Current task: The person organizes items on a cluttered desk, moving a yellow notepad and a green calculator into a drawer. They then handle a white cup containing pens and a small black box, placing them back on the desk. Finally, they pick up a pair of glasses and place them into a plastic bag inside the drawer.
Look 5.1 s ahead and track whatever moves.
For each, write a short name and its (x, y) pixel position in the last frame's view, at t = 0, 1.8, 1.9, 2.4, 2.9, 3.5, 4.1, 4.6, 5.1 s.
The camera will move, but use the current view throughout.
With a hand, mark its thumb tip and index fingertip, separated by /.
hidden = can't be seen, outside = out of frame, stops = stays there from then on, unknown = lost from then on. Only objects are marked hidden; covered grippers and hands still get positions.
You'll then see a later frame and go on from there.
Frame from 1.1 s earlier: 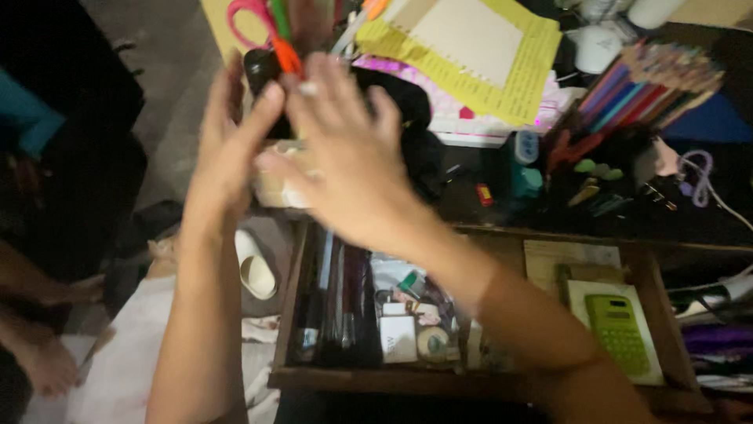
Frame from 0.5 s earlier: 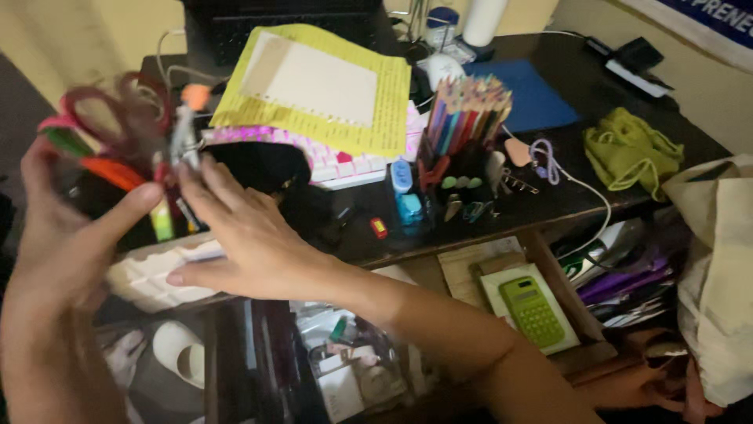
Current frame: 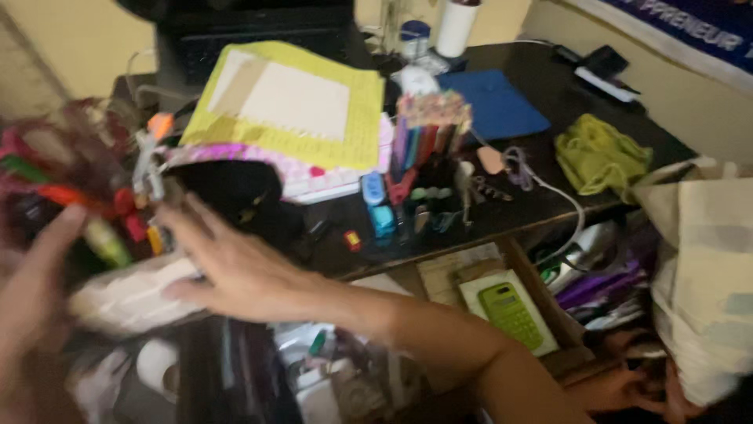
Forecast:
white cup of makeup items: (455, 27) (455, 27) (455, 27) (455, 27) (447, 31) (593, 43) (388, 291) (320, 352) (317, 357)
left hand: (74, 216)/(38, 175) (84, 255)/(55, 221) (94, 253)/(63, 220) unknown
right hand: (174, 294)/(169, 207) (525, 71)/(524, 73) (518, 48)/(517, 44) (459, 35)/(463, 9) (459, 41)/(464, 25) (596, 98)/(601, 76) (413, 323)/(417, 304) (366, 309)/(365, 275) (321, 274)/(315, 250)

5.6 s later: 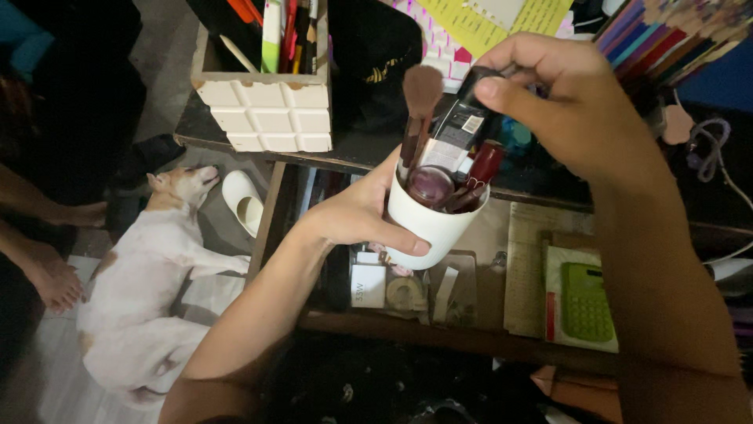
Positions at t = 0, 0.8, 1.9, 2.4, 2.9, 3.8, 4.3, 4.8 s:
white cup of makeup items: (432, 216) (432, 211) (434, 224) (439, 211) (439, 216) (435, 223) (440, 231) (434, 232)
black and beige cosmetic tube: (460, 124) (476, 114) (462, 130) (452, 146) (445, 157) (442, 180) (428, 139) hidden
slim black makeup tube: hidden hidden hidden hidden hidden hidden (481, 155) (455, 172)
left hand: (422, 251)/(440, 142) (437, 254)/(436, 131) (426, 264)/(436, 140) (441, 255)/(431, 138) (444, 265)/(441, 150) (442, 267)/(433, 164) (441, 268)/(429, 148) (425, 263)/(426, 135)
right hand: (481, 94)/(472, 85) (542, 66)/(529, 50) (480, 75)/(433, 60) (460, 142)/(423, 103) (507, 211)/(490, 204) (484, 204)/(486, 180) (508, 127)/(491, 110) (463, 183)/(470, 149)

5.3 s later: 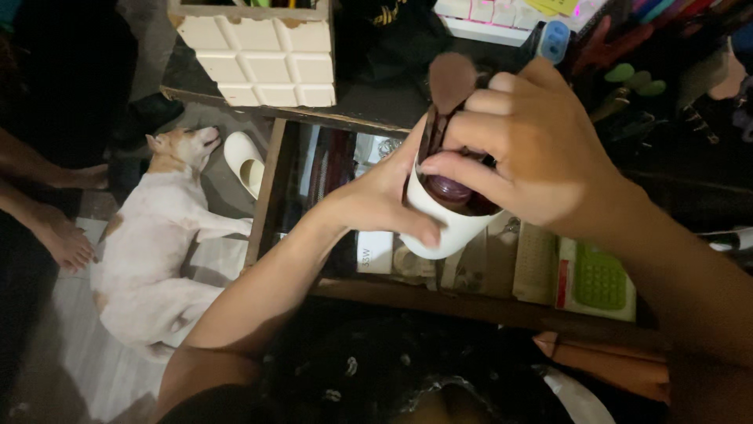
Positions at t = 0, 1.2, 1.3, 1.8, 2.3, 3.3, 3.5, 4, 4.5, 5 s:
white cup of makeup items: (447, 212) (616, 142) (688, 127) outside outside outside hidden hidden hidden hidden
slim black makeup tube: hidden (705, 64) outside hidden hidden hidden hidden hidden hidden hidden
red clothespin: (602, 49) (602, 49) (602, 49) (602, 49) (602, 49) (602, 49) (602, 49) (602, 49) (602, 49) (643, 60)
left hand: (440, 243)/(453, 108) (626, 74)/(619, 9) (738, 50)/outside outside outside outside outside outside (617, 71)/(618, 45) (601, 143)/outside
right hand: (434, 174)/(454, 162) (580, 193)/(676, 114) (653, 189)/outside outside outside outside outside (672, 172)/outside (651, 151)/(716, 113) (645, 45)/(682, 75)

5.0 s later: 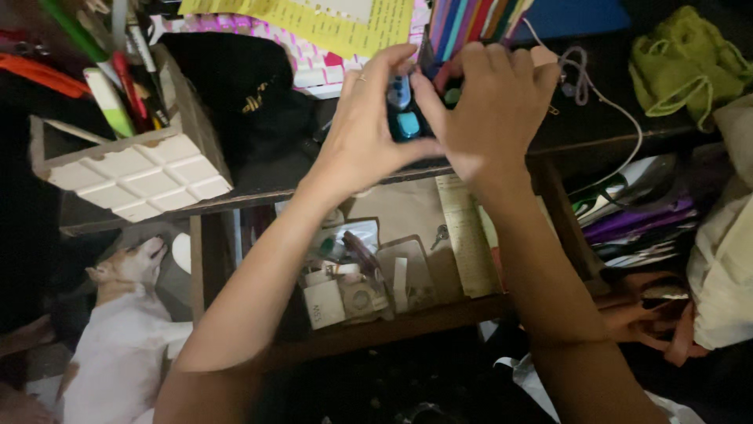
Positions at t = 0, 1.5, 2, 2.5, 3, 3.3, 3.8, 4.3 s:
red clothespin: (447, 75) hidden hidden (532, 134) stops
hair clip with three hearts: (453, 97) hidden hidden (476, 106) (462, 84) (445, 67) (422, 89) (420, 93)
coiled black USB cable: hidden hidden (424, 124) (441, 108) (447, 82) (442, 59) (399, 84) (400, 82)
left hand: (434, 148)/(406, 50) (440, 161)/(425, 86) (434, 166)/(414, 93) (438, 142)/(421, 99) (411, 95)/(409, 79) (396, 83)/(392, 68) (403, 92)/(406, 91) (405, 91)/(398, 84)
right hand: (424, 77)/(457, 87) (496, 121)/(500, 100) (438, 128)/(430, 111) (466, 79)/(457, 72) (467, 35)/(459, 15) (476, 43)/(464, 14) (437, 42)/outside (405, 48)/(412, 35)

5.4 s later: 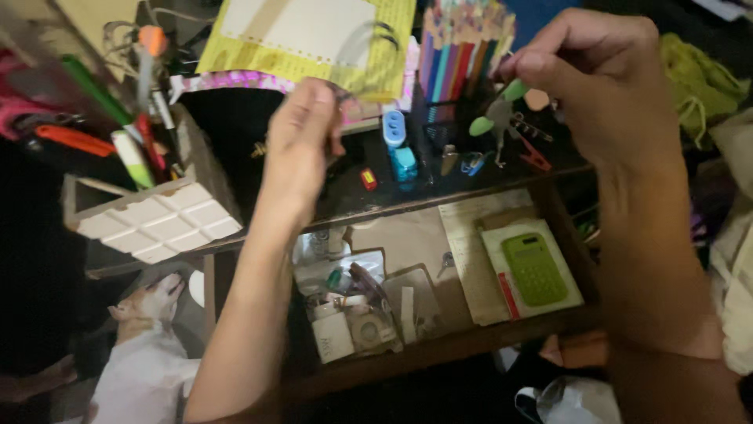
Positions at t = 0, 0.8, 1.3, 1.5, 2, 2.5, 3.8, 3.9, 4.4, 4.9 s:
hair clip with three hearts: (498, 110) (462, 146) (458, 161) (458, 162) (457, 151) stops
coiled black USB cable: (359, 71) (416, 99) (412, 97) (399, 92) (372, 133) (358, 237) (383, 253) (373, 261) (346, 257) (341, 259)
clear plastic bag of small items: (349, 278) (349, 278) (349, 278) (349, 278) (349, 278) (349, 278) (350, 297) (350, 297) (360, 299) (359, 300)
left hand: (331, 89)/(344, 112) (415, 127)/(419, 130) (409, 123)/(415, 128) (390, 111)/(406, 119) (341, 129)/(392, 134) (325, 238)/(347, 245) (300, 294)/(297, 287) (299, 298)/(296, 288) (317, 306)/(310, 288) (330, 306)/(322, 289)
right hand: (524, 62)/(524, 73) (466, 117)/(476, 124) (452, 144)/(467, 146) (452, 146)/(465, 145) (462, 140)/(469, 124) (359, 258)/(355, 233) (381, 270)/(377, 267) (375, 277)/(367, 267) (357, 280)/(356, 265) (356, 285)/(356, 271)

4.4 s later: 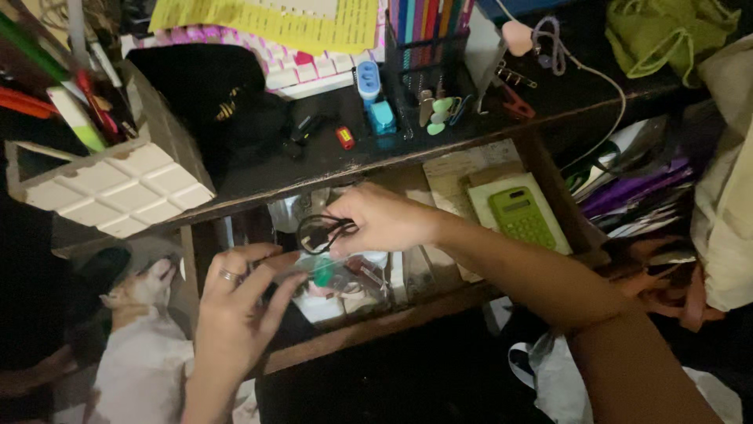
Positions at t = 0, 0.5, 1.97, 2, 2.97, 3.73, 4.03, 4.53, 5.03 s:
coiled black USB cable: (324, 232) (319, 234) (325, 217) (327, 217) (327, 213) (522, 41) (490, 54) (490, 64) (502, 74)
clear plastic bag of small items: (341, 274) (340, 275) (340, 258) stops
left hand: (296, 281)/(287, 262) (309, 281)/(299, 263) (311, 275)/(306, 259) (311, 274)/(306, 258) (313, 277)/(303, 269) stops
right hand: (337, 255)/(334, 241) (336, 260)/(336, 246) (339, 237)/(338, 228) (344, 239)/(348, 229) (343, 234)/(339, 220) (539, 55)/(543, 33) (507, 62)/(514, 32) (489, 90)/(509, 72) (486, 108)/(487, 66)

